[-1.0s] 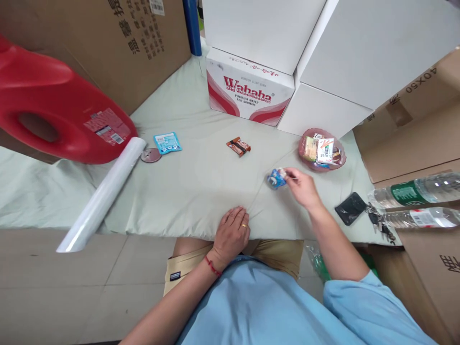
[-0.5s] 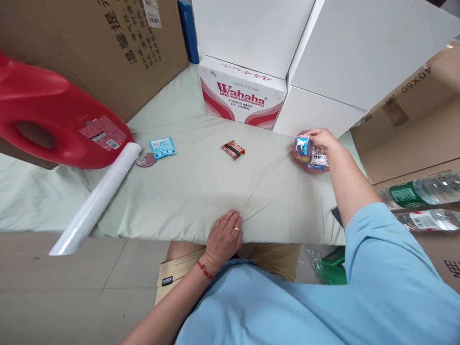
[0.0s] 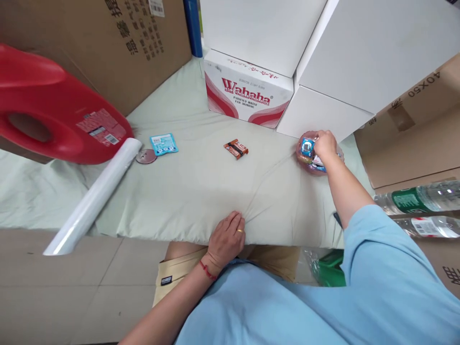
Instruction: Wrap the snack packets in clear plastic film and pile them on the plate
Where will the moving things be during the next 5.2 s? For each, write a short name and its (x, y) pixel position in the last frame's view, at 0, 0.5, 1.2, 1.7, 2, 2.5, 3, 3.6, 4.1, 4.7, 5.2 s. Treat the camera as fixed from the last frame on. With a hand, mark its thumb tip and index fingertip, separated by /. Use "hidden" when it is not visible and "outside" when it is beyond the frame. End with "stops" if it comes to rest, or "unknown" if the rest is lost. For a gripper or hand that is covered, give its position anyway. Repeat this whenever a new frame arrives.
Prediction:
light blue flat snack packet: (164, 145) (164, 145) (192, 154) stops
roll of clear plastic film: (94, 196) (94, 196) (94, 196) (106, 187) (130, 210) (197, 208) (217, 220) (219, 225) (216, 225) (214, 228) (208, 229)
left hand: (240, 227)/(246, 219) (230, 230)/(239, 226) (203, 167)/(196, 153) (105, 209)/(86, 206) (129, 239)/(113, 242) (186, 242)/(190, 235) (209, 244)/(210, 238) (214, 237)/(218, 244) (224, 244)/(217, 234) (216, 232)/(225, 236) (211, 227)/(217, 228)
right hand: (316, 135)/(315, 136) (283, 151)/(277, 147) (252, 181)/(247, 172) (253, 181)/(249, 173) (253, 181)/(249, 175) (240, 192)/(234, 201) (237, 198)/(240, 209) (247, 195)/(233, 202) (233, 203)/(232, 215) (224, 210)/(226, 221) (259, 198)/(257, 207)

